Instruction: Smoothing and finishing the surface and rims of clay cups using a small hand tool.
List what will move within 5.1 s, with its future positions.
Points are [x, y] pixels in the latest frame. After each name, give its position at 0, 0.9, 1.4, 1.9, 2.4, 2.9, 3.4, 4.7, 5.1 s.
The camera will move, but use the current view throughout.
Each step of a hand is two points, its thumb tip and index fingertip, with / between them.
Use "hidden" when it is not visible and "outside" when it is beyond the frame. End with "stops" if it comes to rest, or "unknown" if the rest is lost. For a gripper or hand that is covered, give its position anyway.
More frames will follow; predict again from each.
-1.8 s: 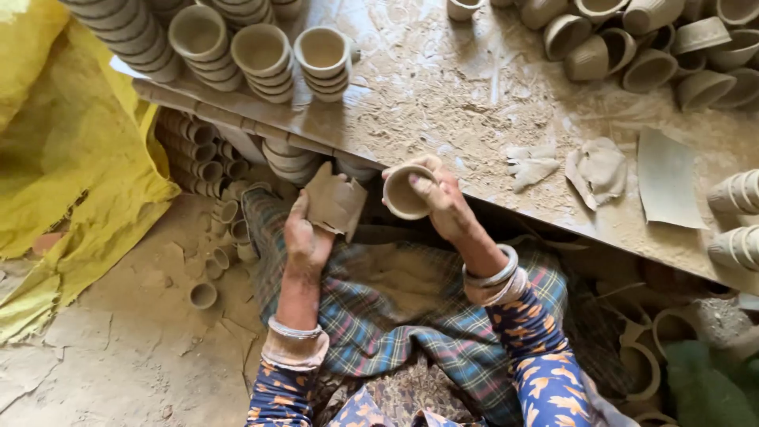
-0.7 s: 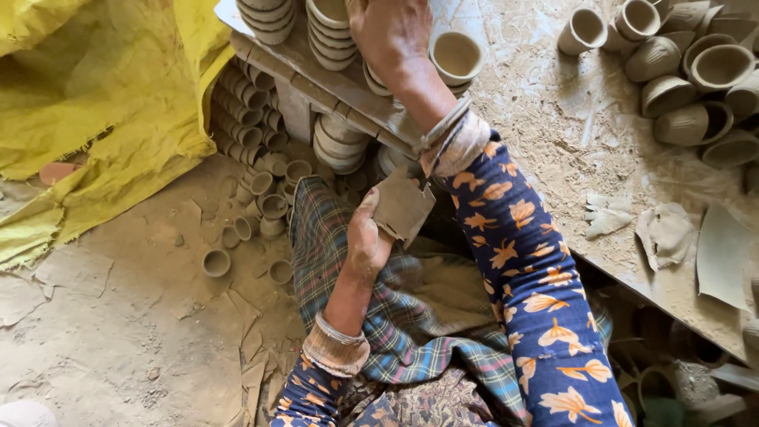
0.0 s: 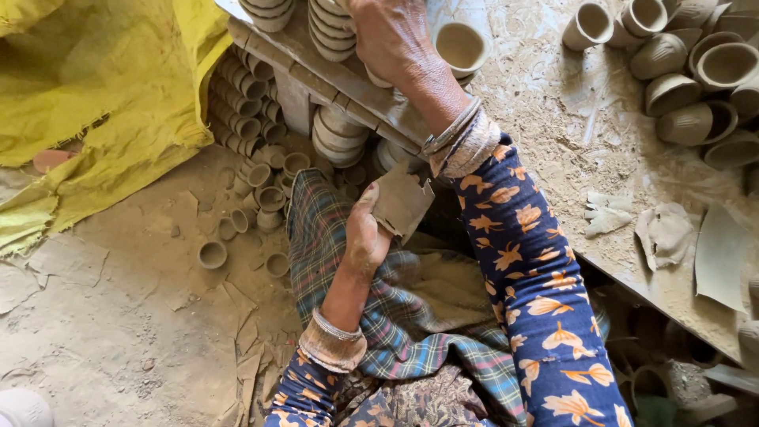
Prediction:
worn sandpaper piece: [402, 202] [411, 196] [429, 199] [438, 194] [435, 196] [432, 196] [432, 199] [438, 198] [493, 242]
wide clay cup: [336, 5] outside outside outside outside outside outside hidden hidden
patterned clay cup: hidden hidden hidden hidden hidden [641, 86] [640, 68] [578, 272] [555, 270]
patterned clay cup: hidden hidden hidden hidden [641, 98] [580, 137] [579, 145] stops
patterned clay cup: hidden hidden hidden hidden hidden [660, 172] [664, 198] stops
small clay cup: hidden hidden hidden hidden hidden [597, 95] [613, 54] [666, 114] hidden
left hand: [371, 185]/[393, 173] [384, 173]/[409, 162] [407, 171]/[432, 165] [417, 168]/[441, 161] [414, 169]/[438, 161] [410, 169]/[434, 162] [413, 173]/[438, 165] [426, 175]/[446, 161] [481, 232]/[496, 209]
right hand: [358, 20]/outside [558, 121]/[607, 97] [635, 89]/[721, 72] [622, 96]/[648, 94] [621, 124]/[666, 98] [558, 158]/[595, 107] [655, 106]/[652, 86] [623, 274]/[569, 249] [581, 242]/[540, 253]

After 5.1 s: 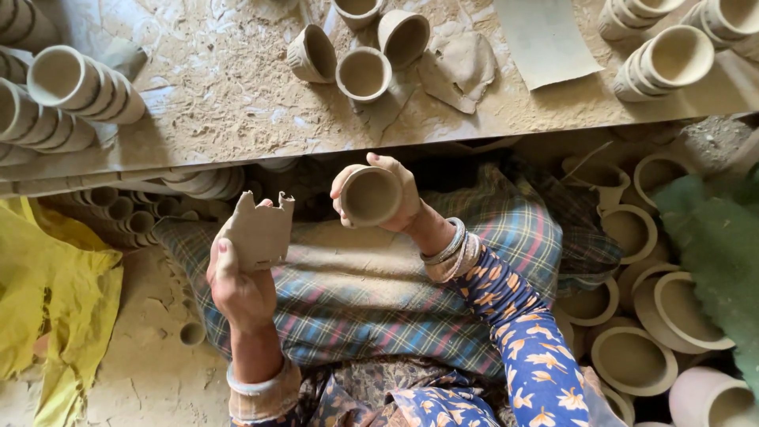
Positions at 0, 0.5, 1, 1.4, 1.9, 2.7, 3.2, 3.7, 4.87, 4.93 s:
worn sandpaper piece: [260, 232] [355, 215] [339, 235] [333, 237] [325, 241] [314, 254] [331, 252] [318, 281] [322, 227] [323, 228]
patterned clay cup: [370, 196] [368, 220] [335, 230] [332, 233] [330, 237] [324, 251] [336, 251] hidden [335, 233] [335, 237]
left hand: [220, 243]/[240, 203] [386, 243]/[363, 186] [360, 252]/[346, 210] [355, 246]/[346, 219] [339, 235]/[325, 203] [303, 211]/[316, 181] [338, 246]/[337, 216] [376, 277]/[373, 252] [323, 197]/[330, 176] [350, 221]/[350, 195]
right hand: [374, 150]/[339, 195] [364, 172]/[319, 172] [323, 232]/[328, 235] [344, 266]/[327, 255] [324, 229]/[328, 221] [316, 246]/[330, 227] [320, 246]/[329, 242] [321, 243]/[327, 248] [327, 241]/[338, 220] [329, 241]/[337, 220]

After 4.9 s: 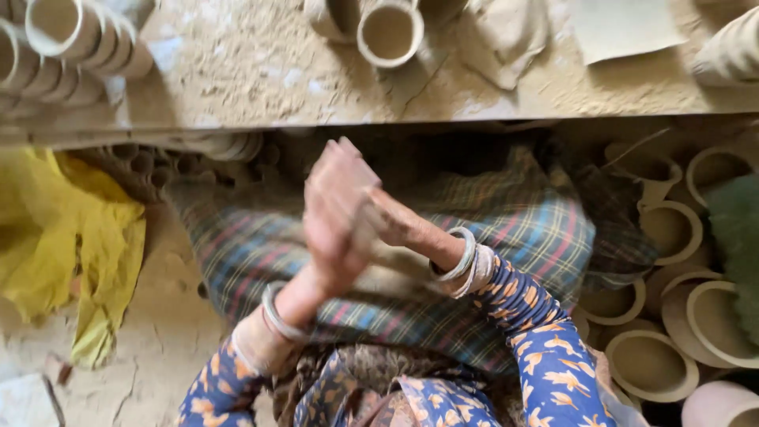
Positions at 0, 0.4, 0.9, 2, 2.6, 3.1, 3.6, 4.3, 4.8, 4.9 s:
worn sandpaper piece: [328, 202] [335, 210] [340, 214] [307, 232] [310, 205] [330, 212] [322, 194] [327, 186] [321, 169] [331, 187]
patterned clay cup: [343, 210] [338, 238] [348, 214] [364, 206] [358, 203] [360, 196] [359, 185] [358, 170] [371, 178] [370, 174]
left hand: [355, 198]/[358, 168] [323, 164]/[338, 148] [336, 174]/[342, 155] [281, 201]/[296, 193] [366, 234]/[366, 208] [362, 229]/[355, 202] [344, 214]/[352, 183] [363, 200]/[364, 175] [358, 208]/[370, 188] [368, 219]/[382, 200]
right hand: [336, 214]/[348, 191] [329, 237]/[355, 215] [334, 212]/[340, 205] [365, 165]/[328, 199] [366, 175]/[342, 189] [365, 171]/[345, 186] [358, 163]/[347, 179] [359, 151]/[346, 155] [372, 144]/[362, 170] [372, 151]/[364, 169]

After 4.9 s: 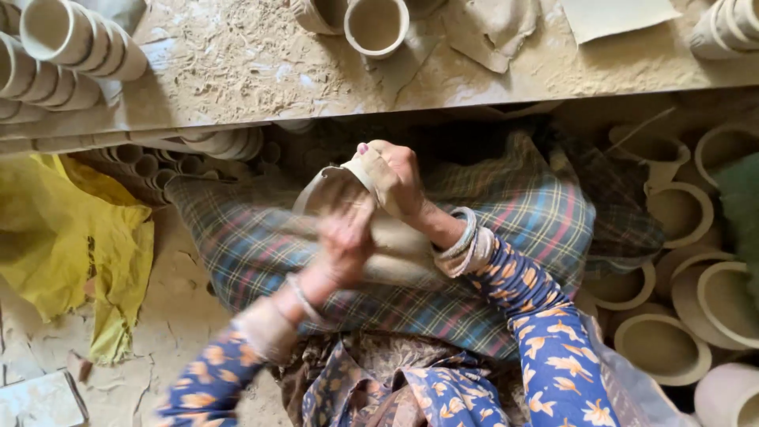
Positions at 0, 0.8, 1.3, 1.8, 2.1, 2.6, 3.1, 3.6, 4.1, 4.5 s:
worn sandpaper piece: [330, 187] [324, 173] [324, 196] [279, 210] [285, 210] [278, 200] [296, 197] [286, 193] [288, 201] [294, 206]
patterned clay cup: [368, 173] [369, 180] [382, 168] [363, 187] [349, 168] [339, 165] [329, 185] [312, 199] [322, 176] [328, 182]
left hand: [367, 218]/[380, 198] [348, 231]/[368, 209] [302, 203]/[308, 161] [269, 226]/[267, 189] [266, 222]/[264, 187] [270, 203]/[274, 159] [275, 201]/[285, 160] [281, 204]/[294, 163] [263, 218]/[267, 173] [273, 219]/[278, 175]
right hand: [368, 150]/[362, 168] [361, 156]/[366, 168] [395, 127]/[363, 150] [371, 143]/[341, 173] [369, 139]/[341, 144] [340, 185]/[337, 141] [329, 212]/[319, 166] [320, 226]/[312, 165] [331, 205]/[330, 185] [352, 186]/[339, 180]

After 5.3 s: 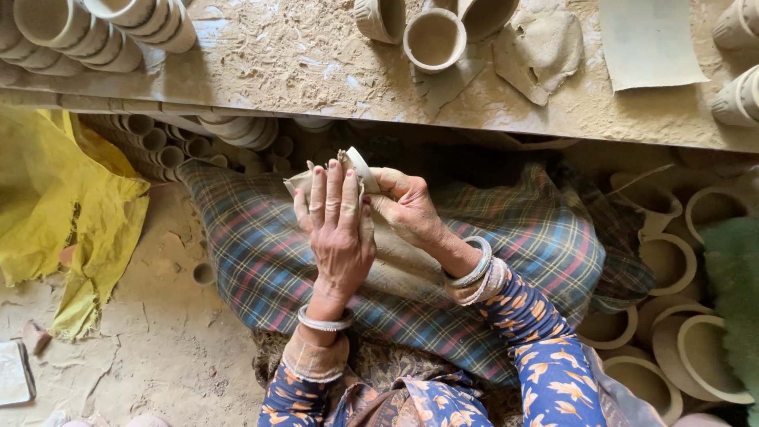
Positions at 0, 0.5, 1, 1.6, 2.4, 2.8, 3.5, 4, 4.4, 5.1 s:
worn sandpaper piece: [311, 184] [316, 183] [349, 193] [311, 189] [359, 196] [337, 187] [345, 180] [319, 187] [324, 200] [315, 182]
patterned clay cup: [359, 172] [365, 171] [366, 181] [357, 175] [368, 196] [360, 193] [358, 198] [357, 172] [366, 168] [356, 162]
left hand: [363, 204]/[347, 170] [368, 198]/[358, 165] [357, 193]/[346, 163] [291, 189]/[306, 155] [361, 192]/[356, 162] [345, 186]/[345, 158] [355, 191]/[349, 156] [293, 181]/[312, 153] [331, 218]/[320, 179] [299, 173]/[309, 145]
right hand: [365, 197]/[355, 176] [372, 190]/[359, 169] [370, 199]/[355, 180] [365, 201]/[357, 181] [368, 209]/[357, 191] [366, 219]/[355, 198] [366, 209]/[353, 196] [376, 187]/[366, 175] [392, 171]/[371, 159] [373, 189]/[361, 182]

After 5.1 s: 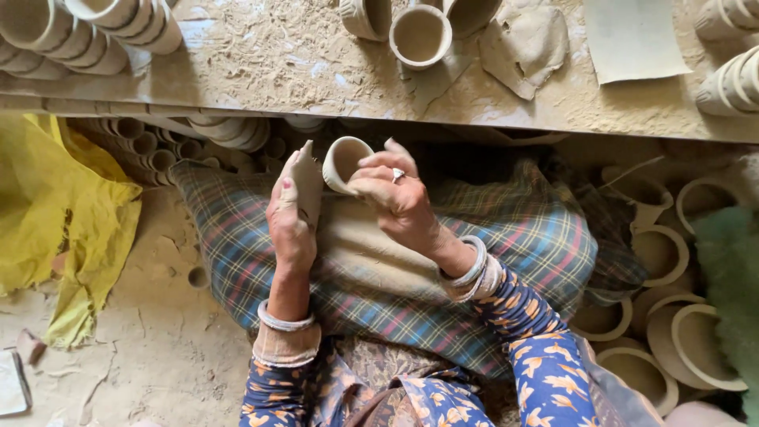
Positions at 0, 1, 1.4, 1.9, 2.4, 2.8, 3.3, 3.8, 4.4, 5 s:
worn sandpaper piece: [306, 185] [245, 183] [240, 189] [235, 184] [242, 179] [243, 182] [252, 183] [293, 199] [290, 203] [328, 214]
patterned clay cup: [347, 165] outside [17, 15] outside stops
patterned clay cup: [420, 37] [420, 37] [420, 37] outside [425, 27] [407, 94] [402, 140] [348, 182] [334, 202] [344, 177]
left hand: [290, 177]/[300, 148] [205, 178]/[225, 157] [202, 181]/[225, 163] [192, 177]/[216, 155] [197, 169]/[222, 147] [199, 169]/[231, 145] [220, 170]/[251, 139] [268, 215]/[287, 167] [295, 217]/[279, 170] [325, 208]/[310, 165]
right hand: [364, 191]/[353, 184] [29, 35]/outside [77, 29]/[37, 27] [332, 9]/outside [418, 59]/[414, 43] [437, 99]/[411, 77] [440, 121]/[395, 112] [357, 211]/[346, 196] [344, 227]/[329, 210] [332, 218]/[330, 200]

